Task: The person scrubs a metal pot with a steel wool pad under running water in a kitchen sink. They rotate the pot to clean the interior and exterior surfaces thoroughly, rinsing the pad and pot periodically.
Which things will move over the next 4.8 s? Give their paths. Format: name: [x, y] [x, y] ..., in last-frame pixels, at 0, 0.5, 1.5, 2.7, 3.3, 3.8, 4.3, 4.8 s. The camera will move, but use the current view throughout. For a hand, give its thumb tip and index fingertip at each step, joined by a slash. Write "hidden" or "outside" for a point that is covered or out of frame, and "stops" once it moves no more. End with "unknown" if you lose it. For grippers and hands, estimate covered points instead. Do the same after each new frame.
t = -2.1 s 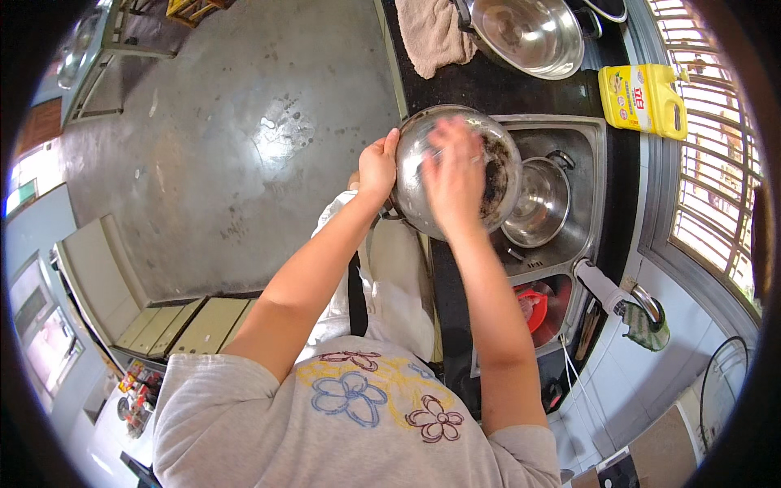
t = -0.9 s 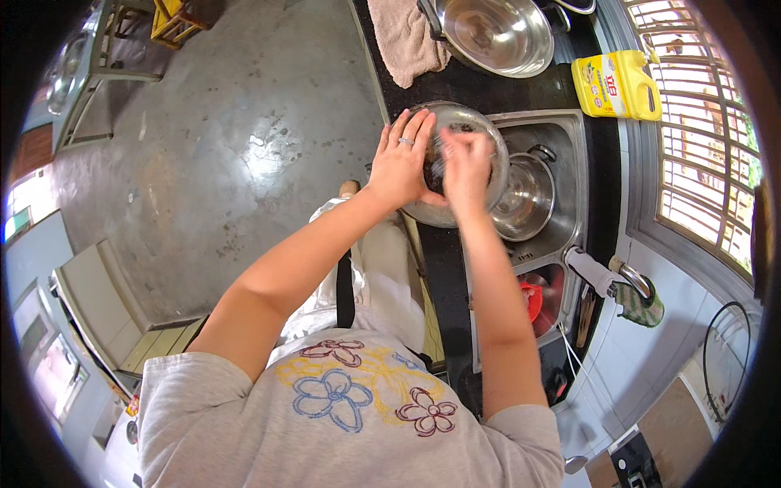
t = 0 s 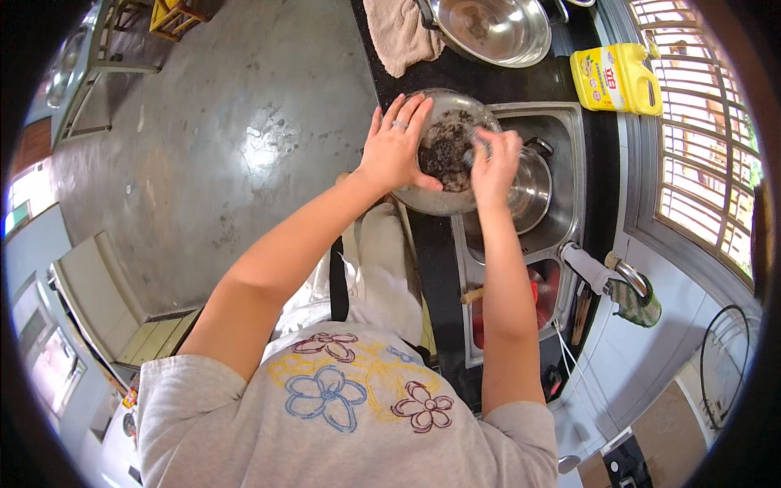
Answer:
steel pot with burnt bottom: [442, 152] [438, 147] [439, 144] [446, 137] [456, 132] [455, 134] [454, 133] [447, 138]
steel wool pad: [475, 154] [450, 169] [454, 171] [441, 159] [424, 157] [485, 112] [447, 171] [502, 126]
left hand: [434, 187]/[428, 99] [442, 205]/[422, 116] [436, 206]/[423, 120] [439, 199]/[433, 113] [428, 191]/[441, 108] [433, 194]/[446, 110] [431, 193]/[439, 108] [420, 186]/[417, 105]
right hand: [476, 144]/[478, 133] [445, 180]/[444, 155] [450, 169]/[453, 164] [448, 157]/[454, 150] [443, 151]/[450, 131] [472, 124]/[476, 107] [435, 162]/[440, 154] [486, 115]/[500, 115]

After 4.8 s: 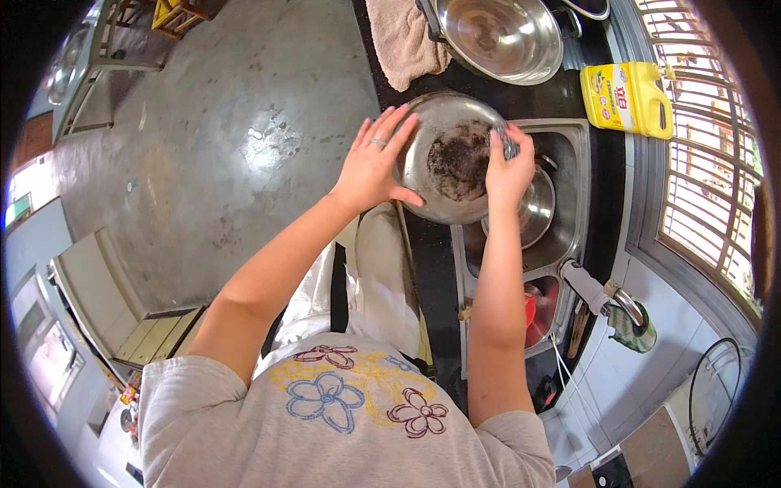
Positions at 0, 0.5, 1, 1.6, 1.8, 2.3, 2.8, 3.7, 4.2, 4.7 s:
steel pot with burnt bottom: [449, 157] [434, 154] [442, 150] [445, 145] [444, 143] [442, 148] [441, 147] [443, 144] [446, 148] [456, 142]
steel wool pad: [506, 144] [471, 136] [429, 128] [421, 170] [418, 94] [412, 132] [421, 177] [441, 121] [456, 146] [470, 170]
left hand: [419, 206]/[418, 123] [436, 181]/[461, 146] [424, 151]/[433, 129] [409, 160]/[425, 146] [419, 131]/[433, 116] [416, 156]/[427, 138] [410, 172]/[429, 162] [433, 140]/[452, 132] [450, 123]/[463, 117] [465, 170]/[472, 154]
right hand: [490, 132]/[504, 132] [447, 168]/[460, 132] [436, 168]/[464, 128] [409, 178]/[476, 126] [405, 181]/[474, 127] [406, 183]/[467, 128] [438, 178]/[474, 151] [445, 182]/[469, 155] [449, 184]/[466, 174] [471, 181]/[487, 164]

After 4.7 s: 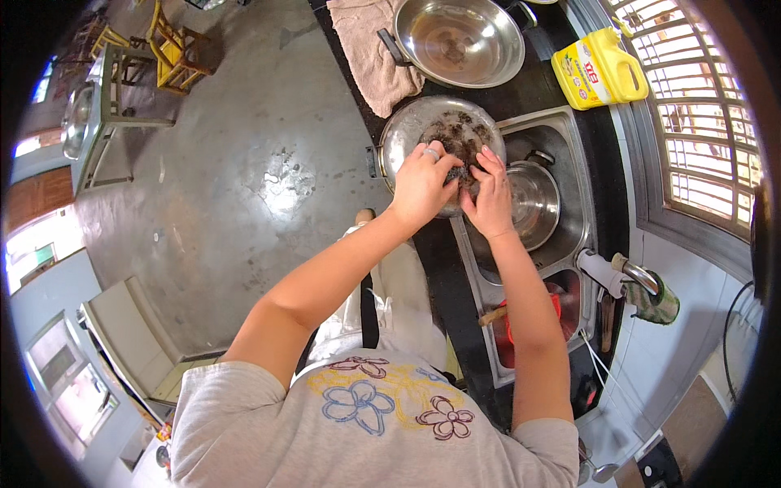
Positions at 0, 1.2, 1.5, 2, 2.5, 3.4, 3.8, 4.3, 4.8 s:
steel pot with burnt bottom: [441, 152] [441, 155] [442, 153] [440, 155] [440, 155] [440, 152] [444, 155] [443, 157] [450, 182]
steel wool pad: [458, 174] [453, 179] [433, 157] [485, 176] [466, 151] [444, 169] [500, 146] [456, 192] [486, 170]
left hand: [453, 176]/[456, 160] [434, 204]/[427, 136] [435, 200]/[427, 134] [437, 205]/[429, 137] [439, 204]/[428, 136] [434, 206]/[428, 133] [437, 207]/[429, 134] [436, 209]/[425, 138] [442, 228]/[442, 150]
right hand: [463, 186]/[473, 166] [452, 182]/[458, 174] [434, 168]/[439, 160] [471, 179]/[479, 173] [460, 150]/[470, 139] [443, 160]/[454, 156] [478, 143]/[491, 144] [451, 183]/[464, 183] [472, 176]/[483, 168]

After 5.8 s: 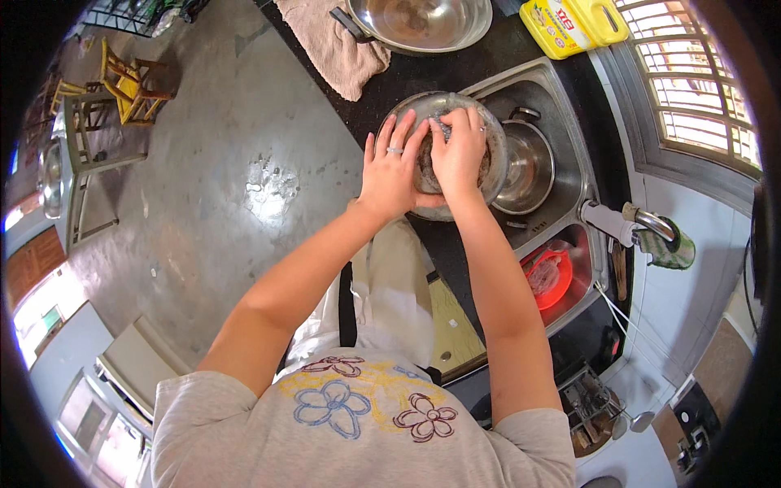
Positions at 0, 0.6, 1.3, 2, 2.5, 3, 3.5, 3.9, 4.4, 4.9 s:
steel wool pad: [443, 129] [476, 117] [442, 130] [463, 111] [499, 117] [440, 130] [471, 166] [447, 132] [454, 179] [441, 133]
left hand: [442, 202]/[425, 120] [445, 200]/[417, 128] [445, 199]/[416, 128] [445, 199]/[414, 129] [443, 197]/[410, 128] [447, 198]/[422, 113] [444, 201]/[424, 111] [444, 199]/[426, 111] [443, 200]/[423, 112] [449, 185]/[425, 101]
right hand: [440, 118]/[453, 118] [461, 112]/[474, 115] [444, 121]/[453, 115] [452, 112]/[464, 110] [472, 120]/[482, 122] [432, 130]/[441, 122] [470, 160]/[480, 157] [436, 139]/[446, 135] [442, 164]/[458, 163] [466, 150]/[476, 125]

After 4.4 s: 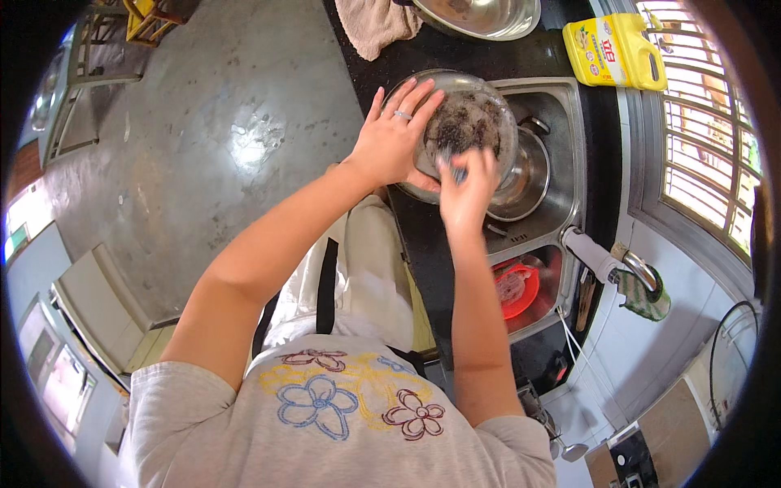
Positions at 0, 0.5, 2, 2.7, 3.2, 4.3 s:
steel pot with burnt bottom: [449, 135] [448, 138] [441, 129] [445, 126] [443, 119] [434, 117]
steel wool pad: [453, 168] [456, 118] [451, 83] [493, 143] [494, 126] [443, 109]
left hand: [434, 187]/[441, 92] [446, 173]/[450, 81] [450, 102]/[459, 87] [474, 158]/[484, 151] [478, 140]/[488, 132] [431, 126]/[445, 116]
right hand: [444, 150]/[460, 154] [474, 143]/[492, 122] [425, 188]/[439, 170] [425, 182]/[443, 166] [423, 175]/[442, 160] [469, 133]/[475, 108]

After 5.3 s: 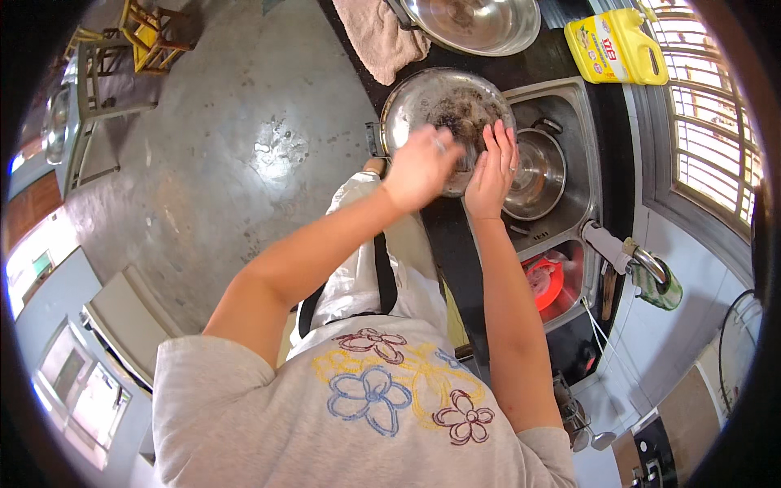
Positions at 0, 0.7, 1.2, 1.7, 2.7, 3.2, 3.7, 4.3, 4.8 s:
steel pot with burnt bottom: [447, 132] [443, 125] [444, 119] [450, 172] [496, 186] [509, 193] [493, 192] [495, 198] [519, 195]
steel wool pad: [456, 149] [481, 148] [447, 126] [459, 193] [559, 161] [578, 158] [542, 162] [541, 168] [597, 174]
left hand: [441, 150]/[455, 137] [464, 149]/[474, 130] [395, 108]/[398, 87] [395, 130]/[387, 146] [499, 160]/[469, 169] [509, 162]/[476, 169] [503, 157]/[472, 164] [501, 158]/[476, 167] [509, 159]/[489, 155]
right hand: [483, 151]/[485, 126] [498, 138]/[511, 116] [443, 146]/[449, 117] [458, 207]/[460, 188] [550, 165]/[558, 164] [563, 152]/[573, 159] [544, 145]/[558, 154] [541, 154]/[556, 155] [578, 166]/[578, 151]

